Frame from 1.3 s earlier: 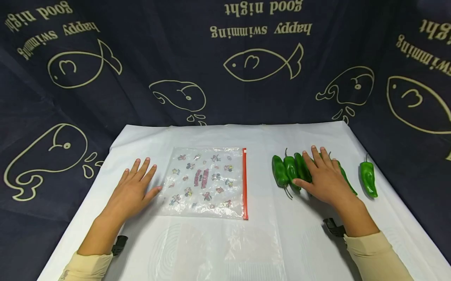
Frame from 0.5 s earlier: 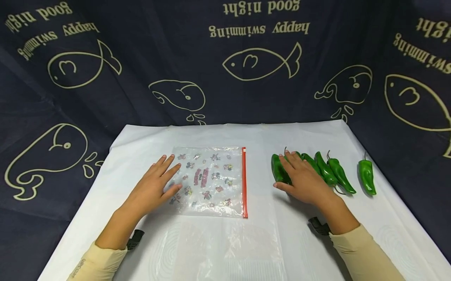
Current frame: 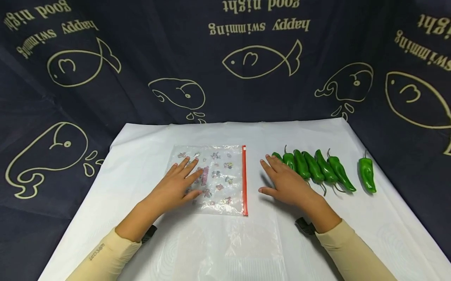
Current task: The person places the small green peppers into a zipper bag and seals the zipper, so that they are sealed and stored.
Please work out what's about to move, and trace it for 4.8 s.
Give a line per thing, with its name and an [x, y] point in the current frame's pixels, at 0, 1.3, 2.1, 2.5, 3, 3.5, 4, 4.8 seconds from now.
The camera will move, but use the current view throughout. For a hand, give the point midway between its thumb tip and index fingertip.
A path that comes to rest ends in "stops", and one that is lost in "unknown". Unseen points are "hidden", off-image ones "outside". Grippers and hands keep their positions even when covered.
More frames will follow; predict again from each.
left hand: [202, 182] [230, 183] [230, 189] [240, 187] [241, 189] [242, 188] [242, 190] [232, 175]

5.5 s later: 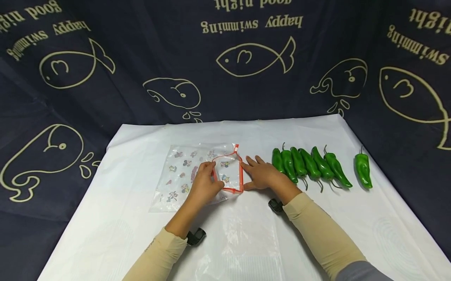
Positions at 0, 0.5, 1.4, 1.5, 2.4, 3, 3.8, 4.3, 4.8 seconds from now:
small green pepper: [277, 162] [277, 162] [277, 162] [277, 162] [276, 163] [276, 164] [274, 164] [271, 164] [265, 163]

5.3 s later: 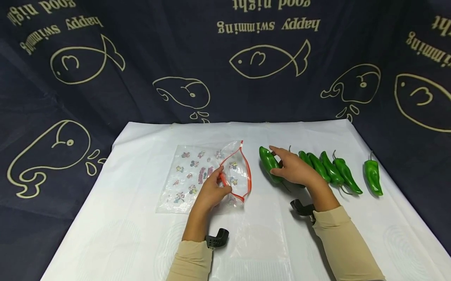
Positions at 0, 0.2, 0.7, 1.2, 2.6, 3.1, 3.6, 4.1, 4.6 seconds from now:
small green pepper: [270, 164] [268, 163] [266, 161] [263, 159] [246, 156] [242, 162] [239, 165] [238, 168] [237, 170]
right hand: [271, 159] [270, 159] [267, 158] [264, 156] [250, 153] [244, 159] [240, 163] stops

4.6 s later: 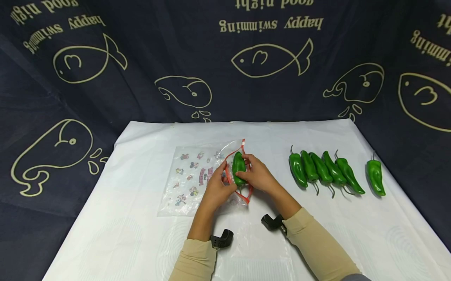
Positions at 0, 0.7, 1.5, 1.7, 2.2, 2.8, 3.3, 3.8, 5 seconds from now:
small green pepper: [239, 169] [236, 170] [234, 172] [234, 172] [232, 173] [226, 181] stops
right hand: [240, 164] [241, 163] [241, 167] [240, 169] [240, 168] [241, 167] [258, 160] [280, 156] [294, 160]

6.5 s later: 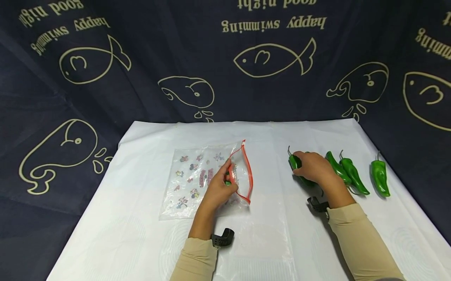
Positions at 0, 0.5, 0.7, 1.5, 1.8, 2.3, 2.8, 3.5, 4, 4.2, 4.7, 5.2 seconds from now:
small green pepper: [296, 166] [296, 166] [296, 166] [293, 164] [290, 163] [282, 163] [272, 162] [259, 158] [253, 160] [250, 163] [245, 172] [242, 175]
right hand: [296, 163] [295, 164] [294, 164] [294, 161] [290, 159] [280, 158] [272, 154] [262, 149] [257, 151] [254, 153] [248, 163] [244, 169]

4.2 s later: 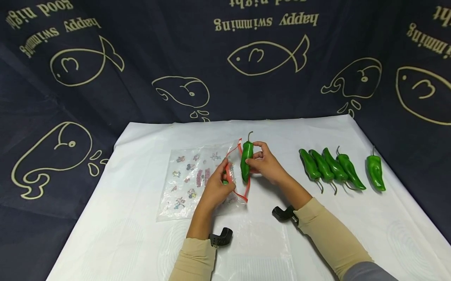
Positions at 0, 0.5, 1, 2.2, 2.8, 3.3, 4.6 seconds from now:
small green pepper: [246, 162] [241, 171] [238, 174] [237, 175] [233, 173] stops
right hand: [250, 152] [244, 161] [240, 168] [242, 165] [240, 167] [241, 168] [288, 149]

